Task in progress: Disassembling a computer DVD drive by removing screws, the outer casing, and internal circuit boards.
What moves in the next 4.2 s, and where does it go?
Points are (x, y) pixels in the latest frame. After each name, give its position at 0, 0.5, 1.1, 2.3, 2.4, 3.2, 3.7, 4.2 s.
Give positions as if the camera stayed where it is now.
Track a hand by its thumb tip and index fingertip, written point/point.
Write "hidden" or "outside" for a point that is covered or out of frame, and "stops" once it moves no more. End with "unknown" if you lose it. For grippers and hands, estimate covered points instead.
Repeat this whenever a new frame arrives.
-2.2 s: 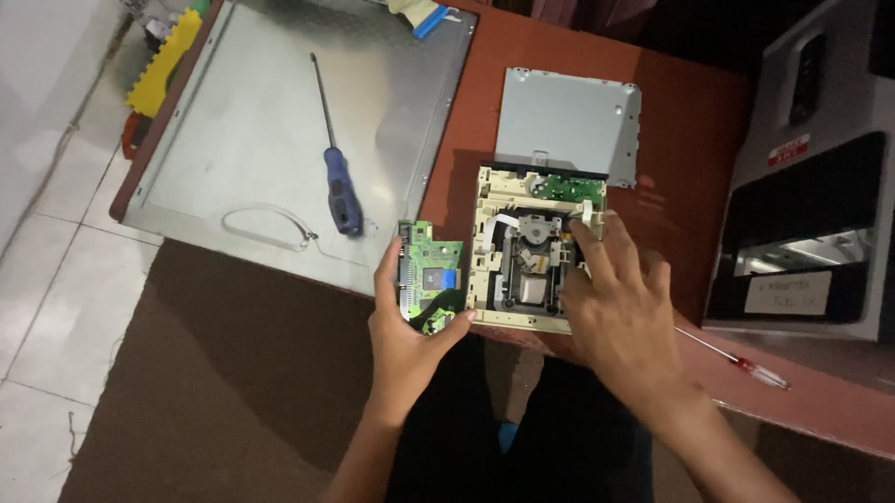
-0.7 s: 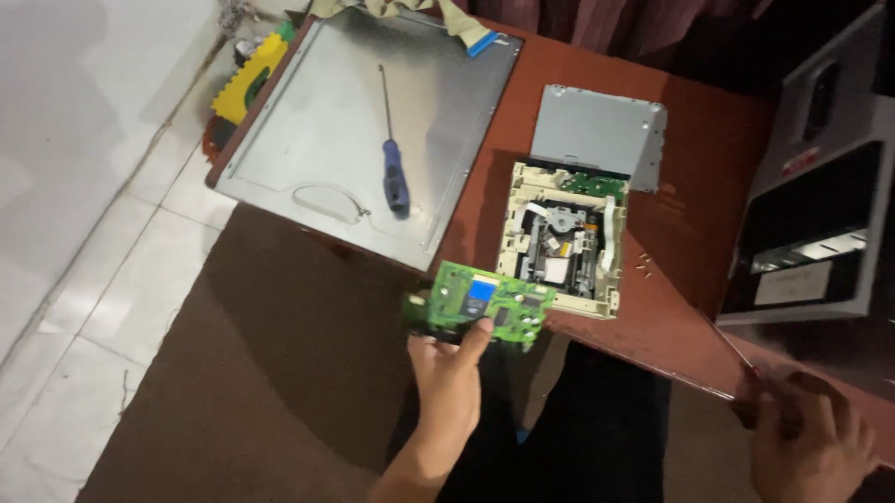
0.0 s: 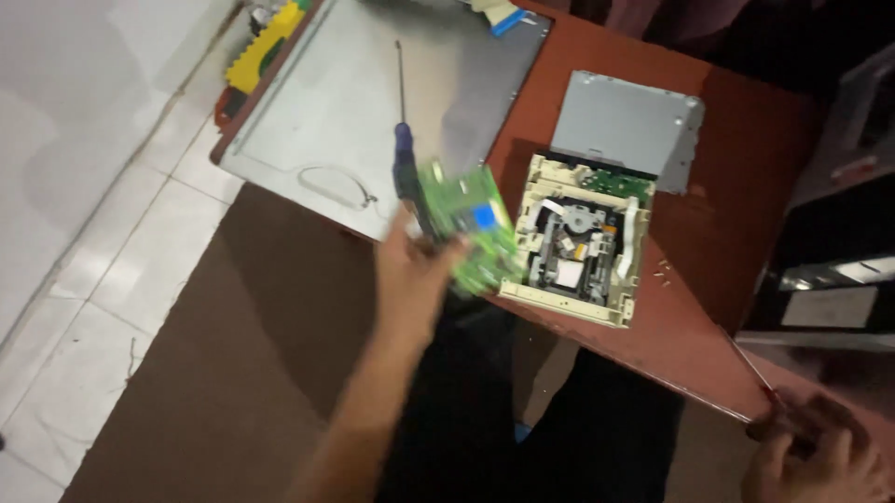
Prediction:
green circuit board: (468, 228) (486, 207) (483, 196) stops
small screwdriver with red and clear handle: (773, 397) (773, 397) (776, 394) (692, 216) (669, 208) (642, 203) (622, 209) (613, 209)
left hand: (468, 253)/(448, 204) (480, 198)/(468, 165) (597, 315)/(608, 297) (591, 243)/(595, 219) (586, 239)/(595, 217) (598, 228)/(601, 226) (594, 224)/(599, 220) (598, 226)/(595, 216)
right hand: (788, 421)/(806, 419) (788, 423)/(811, 413) (789, 415)/(806, 409) (716, 227)/(741, 201) (687, 205)/(705, 185) (652, 202)/(669, 178) (630, 192)/(655, 169) (620, 206)/(627, 178)

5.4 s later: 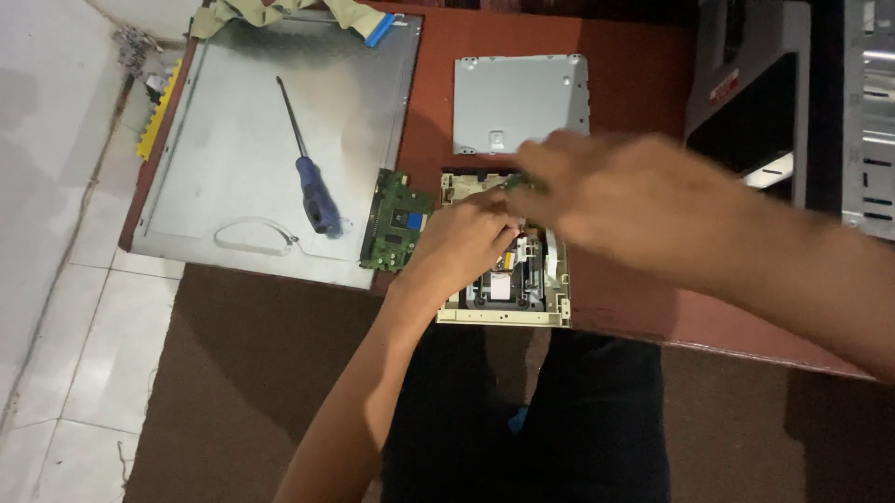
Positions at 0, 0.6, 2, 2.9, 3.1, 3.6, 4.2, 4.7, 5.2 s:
small screwdriver with red and clear handle: hidden (553, 190) (522, 188) (507, 190) (504, 191) (539, 183) (591, 171) stops
left hand: (508, 221)/(502, 220) (452, 169)/(463, 153) (504, 210)/(505, 206) (510, 210)/(501, 200) (498, 218)/(495, 209) (496, 212)/(493, 201) (488, 213)/(497, 196) (485, 214)/(492, 207) (488, 214)/(489, 206)
right hand: (594, 196)/(527, 181) (559, 196)/(565, 176) (527, 176)/(531, 160) (546, 179)/(511, 169) (544, 174)/(521, 176) (556, 158)/(535, 143) (614, 152)/(608, 144) (616, 162)/(610, 157) (620, 159)/(614, 152)

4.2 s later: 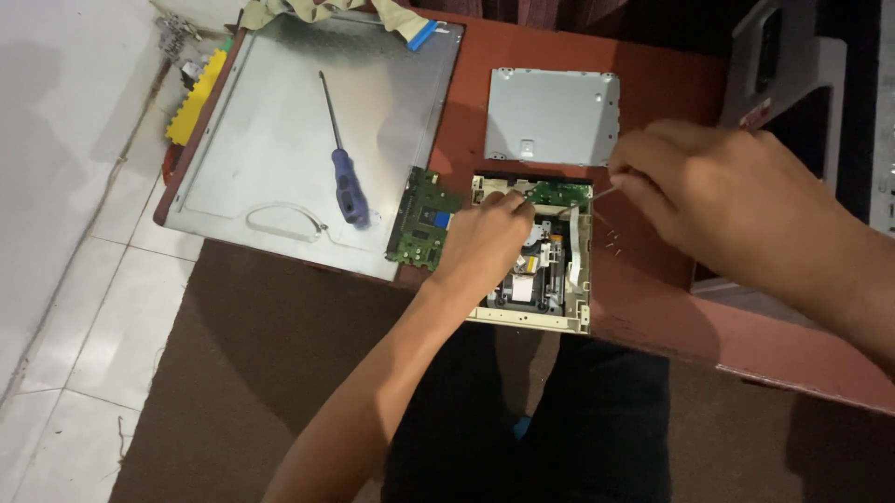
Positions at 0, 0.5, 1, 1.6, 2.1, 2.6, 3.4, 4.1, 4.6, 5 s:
small screwdriver with red and clear handle: (615, 189) (618, 194) (618, 193) (612, 195) (589, 199) (544, 206) (534, 206) (534, 200) (522, 214) hidden
left hand: (507, 226)/(517, 211) (505, 227)/(512, 221) (507, 228)/(509, 220) (511, 226)/(512, 219) (446, 177)/(455, 174) (520, 234)/(530, 223) (517, 234)/(524, 224) (515, 232)/(516, 226) (517, 236)/(525, 221) (521, 236)/(514, 221)
right hand: (639, 172)/(633, 164) (639, 181)/(634, 176) (644, 178)/(638, 172) (639, 184)/(636, 179) (594, 209)/(596, 186) (548, 203)/(548, 190) (542, 204)/(540, 191) (542, 198)/(548, 181) (563, 214)/(532, 211) (558, 215)/(513, 202)

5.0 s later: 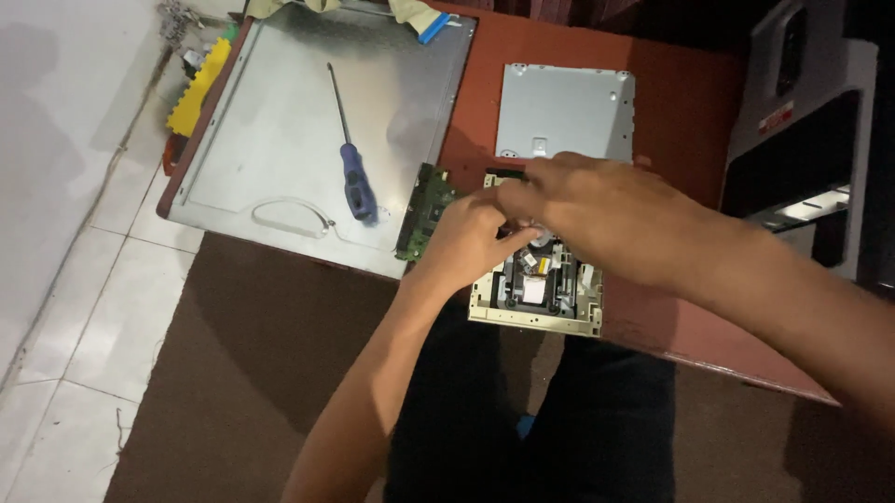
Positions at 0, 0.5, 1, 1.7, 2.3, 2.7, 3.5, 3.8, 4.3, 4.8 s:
small screwdriver with red and clear handle: hidden hidden hidden (666, 206) (769, 313) (748, 388) (778, 423) (616, 418) (647, 421) (683, 379)
left hand: (528, 234)/(520, 220) (526, 236)/(519, 226) (514, 250)/(517, 232) (518, 239)/(515, 233) (515, 232)/(508, 239) (495, 178)/(499, 171) (519, 327)/(514, 312) (592, 408)/(585, 356) (594, 378)/(605, 328) (528, 241)/(518, 228)
right hand: (567, 215)/(522, 201) (568, 217)/(503, 209) (575, 212)/(497, 205) (708, 224)/(679, 210) (778, 334)/(796, 331) (755, 405)/(777, 398) (809, 414)/(809, 393) (609, 429)/(607, 402) (624, 421)/(623, 407) (656, 378)/(658, 370)

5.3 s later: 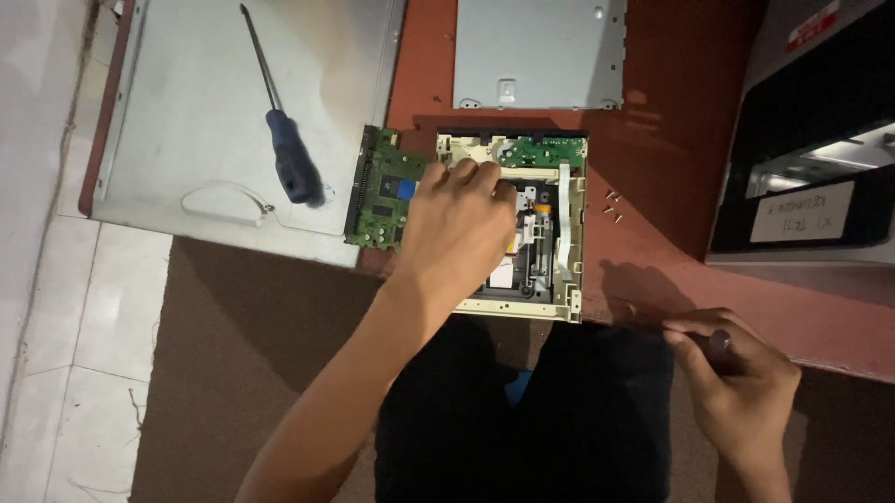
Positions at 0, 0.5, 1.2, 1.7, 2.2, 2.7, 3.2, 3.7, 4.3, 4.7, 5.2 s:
silver spindle motor with ribbon cable: (520, 201) (520, 201) (520, 201) (520, 201) (505, 209) stops
left hand: (491, 208)/(490, 200) (498, 208)/(496, 199) (494, 205)/(490, 185) (451, 198)/(450, 188) (462, 200)/(456, 203) (469, 193)/(465, 192) (490, 219)/(487, 194) (498, 219)/(486, 189) (500, 213)/(481, 185) (502, 212)/(484, 186) (505, 212)/(487, 190)

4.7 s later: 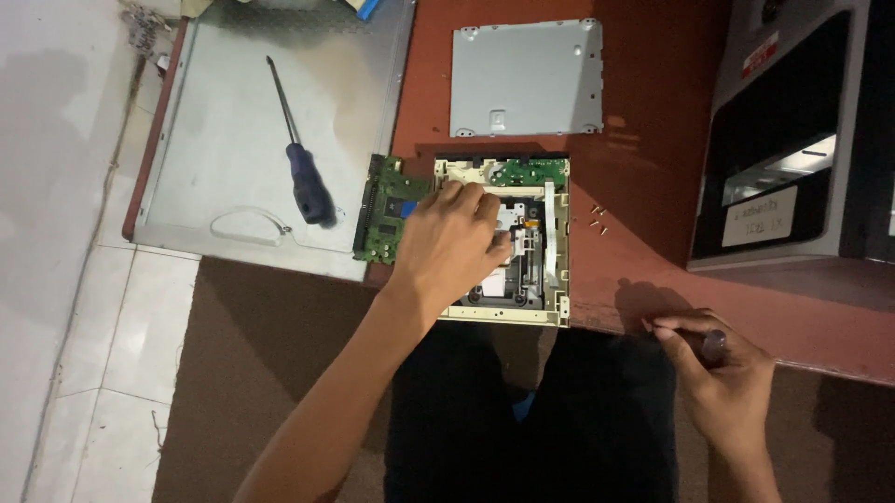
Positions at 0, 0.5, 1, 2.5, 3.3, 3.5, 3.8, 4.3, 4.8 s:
silver spindle motor with ribbon cable: (508, 217) (503, 218) (507, 217) (492, 210) (500, 218) (500, 218) (499, 216) (499, 216) (480, 209)
left hand: (499, 225)/(481, 201) (501, 224)/(485, 204) (502, 228)/(498, 207) (500, 215)/(500, 199) (504, 233)/(515, 200) (502, 230)/(512, 199) (499, 230)/(511, 197) (498, 230)/(512, 192) (492, 224)/(499, 184)
right hand: (662, 332)/(664, 325) (661, 332)/(665, 325) (660, 330)/(665, 322) (537, 218)/(541, 209) (532, 216)/(536, 210) (536, 213)/(540, 212) (536, 208)/(539, 203) (534, 209)/(539, 191) (524, 213)/(533, 202)

